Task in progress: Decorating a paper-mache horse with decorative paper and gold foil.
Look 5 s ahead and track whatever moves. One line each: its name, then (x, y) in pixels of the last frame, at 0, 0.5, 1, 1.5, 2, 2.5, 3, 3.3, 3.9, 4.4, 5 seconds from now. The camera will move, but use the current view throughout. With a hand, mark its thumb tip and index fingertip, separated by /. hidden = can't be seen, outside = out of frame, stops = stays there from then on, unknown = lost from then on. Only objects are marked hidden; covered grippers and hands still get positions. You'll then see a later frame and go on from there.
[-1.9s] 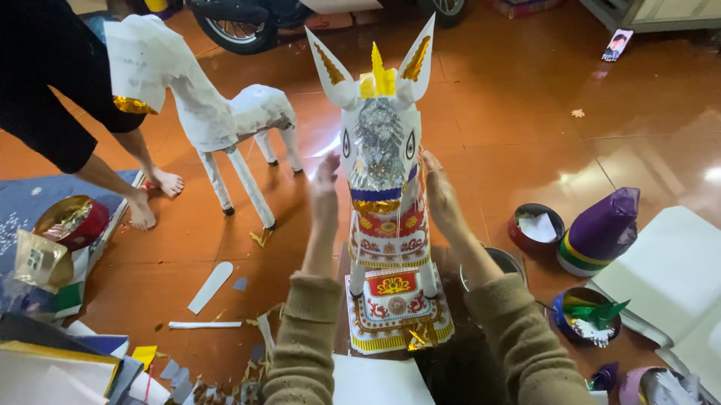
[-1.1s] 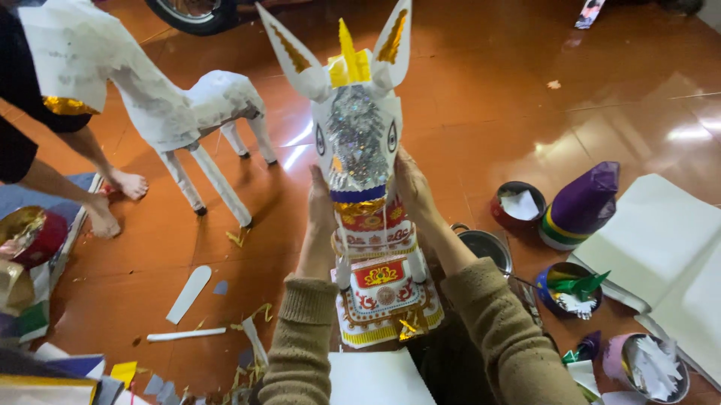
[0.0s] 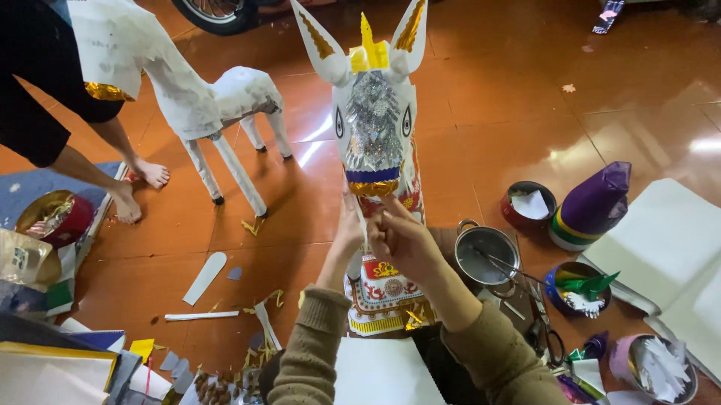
peach paper flower: hidden hidden hidden hidden hidden (576, 400) (574, 399) (569, 394) (423, 322) (424, 307) (437, 305)
thin dark glue stick: (501, 270) (501, 270) (501, 270) (501, 270) (501, 270) (501, 270) (501, 270) (501, 270) (498, 278) stops
left hand: (379, 213)/(343, 175) (359, 252)/(331, 230) (465, 343)/(469, 328) outside outside/(536, 404) outside/(534, 403) (525, 403)/(538, 398) (528, 395)/(542, 387) (419, 321)/(415, 323) (417, 303)/(415, 303) (441, 298)/(434, 313)
right hand: (382, 216)/(371, 187) (402, 273)/(390, 247) outside outside outside (575, 393)/(589, 389) (569, 383)/(571, 404) (565, 385)/(570, 395) (491, 315)/(490, 306) (513, 298)/(508, 291) (481, 299)/(475, 295)

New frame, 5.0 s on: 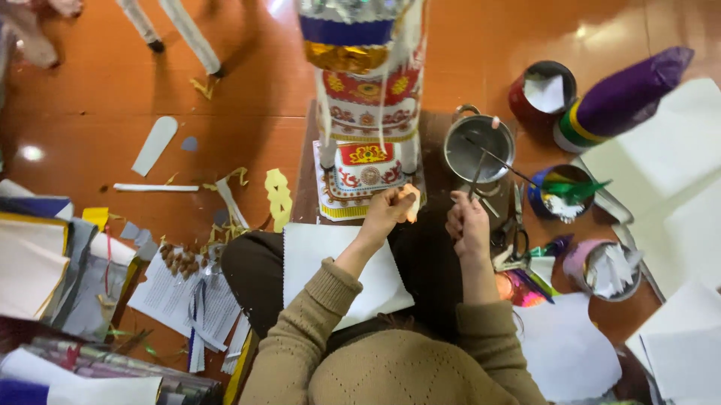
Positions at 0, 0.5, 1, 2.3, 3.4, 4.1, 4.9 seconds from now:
peach paper flower: (410, 200) (445, 220) (416, 181) (394, 183) (405, 209) (471, 250) (412, 228)
peach paper flower: hidden (503, 223) (550, 267) stops
pink paper flower: hidden hidden hidden hidden hidden (477, 234) (432, 207)
thin dark glue stick: (477, 177) (547, 220) hidden hidden hidden hidden (495, 171)
left hand: (415, 194)/(405, 208) (441, 200)/(434, 211) (416, 182)/(412, 174) (392, 176)/(395, 179) (395, 204)/(399, 198) (465, 242)/(474, 244) (409, 219)/(415, 224)
right hand: (459, 197)/(453, 192) (512, 224)/(520, 223) (498, 246)/(492, 237) (477, 236)/(475, 222) (519, 277)/(523, 278) (476, 237)/(477, 235) (443, 211)/(444, 208)

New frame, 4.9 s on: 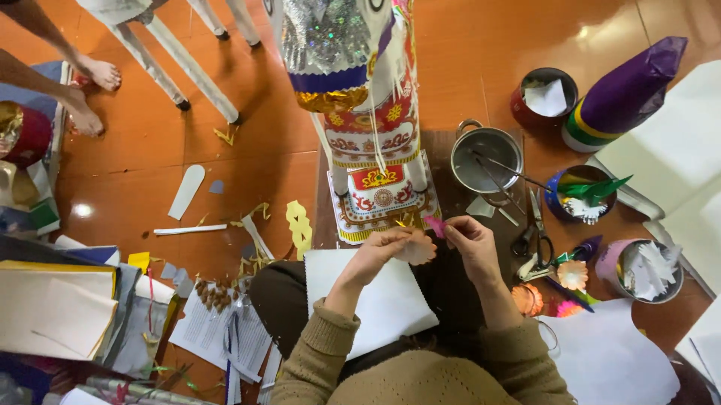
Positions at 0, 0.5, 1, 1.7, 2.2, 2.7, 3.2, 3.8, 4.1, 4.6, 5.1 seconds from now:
peach paper flower: (415, 247) (425, 247) (409, 251) (345, 257) (365, 260) (383, 247) (420, 256) (463, 267) (447, 258) (389, 235) (370, 227)
pink paper flower: (435, 226) (428, 229) (411, 231) (351, 236) (368, 236) (390, 228) (426, 239) (476, 253) (549, 283) (449, 194) (365, 246)
left hand: (410, 240)/(417, 243) (419, 242)/(429, 243) (403, 242)/(408, 238) (332, 247)/(344, 244) (354, 248)/(366, 245) (373, 242)/(383, 227) (414, 245)/(420, 244) (464, 257)/(474, 256) (445, 251)/(457, 247) (377, 227)/(384, 224) (361, 229)/(370, 222)
right hand: (445, 228)/(446, 225) (432, 231)/(432, 227) (422, 246)/(418, 240) unknown

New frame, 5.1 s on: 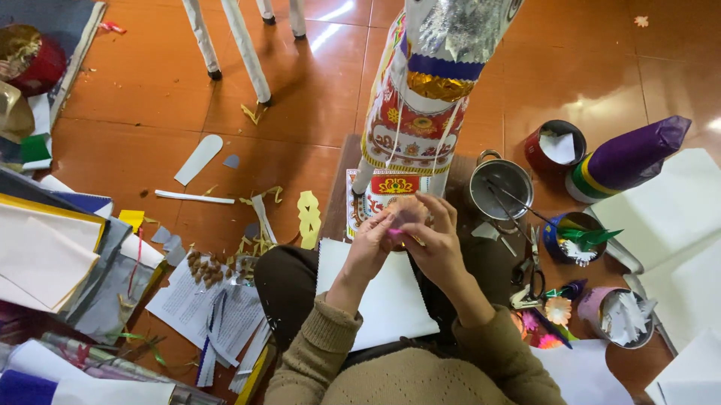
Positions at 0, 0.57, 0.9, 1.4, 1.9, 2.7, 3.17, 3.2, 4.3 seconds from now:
peach paper flower: (406, 214) (413, 219) (409, 223) (424, 218) (411, 221) (434, 190) (440, 190) (442, 191) (454, 211)
pink paper flower: (397, 231) (411, 219) (410, 224) (411, 224) (412, 224) (438, 192) (438, 195) (440, 196) (456, 210)
thin dark glue stick: (504, 205) (504, 205) (504, 205) (514, 207) (524, 209) (491, 220) (463, 229) (463, 230) (529, 196)
left hand: (395, 214)/(404, 210) (405, 221)/(407, 221) (415, 219)/(413, 218) (410, 221)/(413, 218) (405, 218)/(407, 211) (432, 183)/(432, 175) (421, 190)/(429, 185) (421, 191)/(429, 186) (439, 201)/(449, 201)
right hand: (398, 231)/(403, 228) (402, 223)/(410, 207) (425, 214)/(418, 209) (431, 230)/(431, 223) (505, 223)/(509, 213) (503, 259)/(502, 244) (488, 263)/(485, 251) (487, 262)/(485, 250) (512, 226)/(528, 197)

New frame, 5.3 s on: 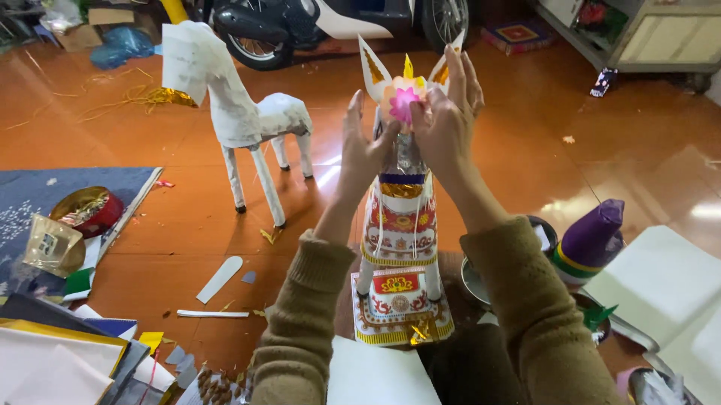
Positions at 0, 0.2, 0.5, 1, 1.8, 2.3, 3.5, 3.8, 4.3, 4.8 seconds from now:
decorated paper horse: (400, 202) (400, 202) (400, 202) (400, 202) (400, 202) (377, 203) (558, 158) (546, 159) stops
plain white paper-mache horse: (242, 115) (242, 115) (242, 115) (242, 115) (242, 115) (242, 115) (242, 115) (242, 115) (242, 115) (256, 120)
left hand: (401, 123)/(359, 92) (409, 104)/(366, 87) (407, 102)/(363, 84) (404, 103)/(377, 99) (349, 238)/(340, 235) (370, 270)/(366, 261) (402, 313)/(397, 322) (401, 306)/(400, 315) (273, 183)/(249, 179) (283, 155)/(273, 156)
right hand: (415, 101)/(425, 114) (418, 105)/(427, 107) (430, 98)/(471, 63) (413, 102)/(454, 77) (450, 261)/(444, 251) (413, 276)/(413, 262) (486, 204)/(506, 198) (405, 256)/(404, 256) (392, 297)/(395, 291) (392, 299)/(393, 295)

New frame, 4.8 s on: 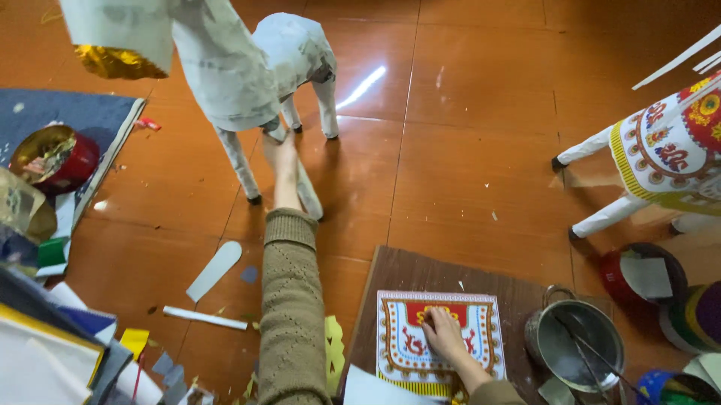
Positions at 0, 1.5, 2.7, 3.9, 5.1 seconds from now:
plain white paper-mache horse: (242, 79) (311, 244) (349, 231) (335, 228) (328, 232)
thin dark glue stick: (584, 360) (569, 344) (321, 317) (479, 307) (451, 349)
left hand: (290, 126)/(276, 125) (358, 404)/(346, 377) (301, 336)/(313, 338) (332, 335)/(323, 317) (327, 340)/(324, 331)
right hand: (422, 325)/(424, 319) (575, 372)/(576, 364) outside/(368, 391) (478, 354)/(478, 342) (460, 364)/(454, 352)

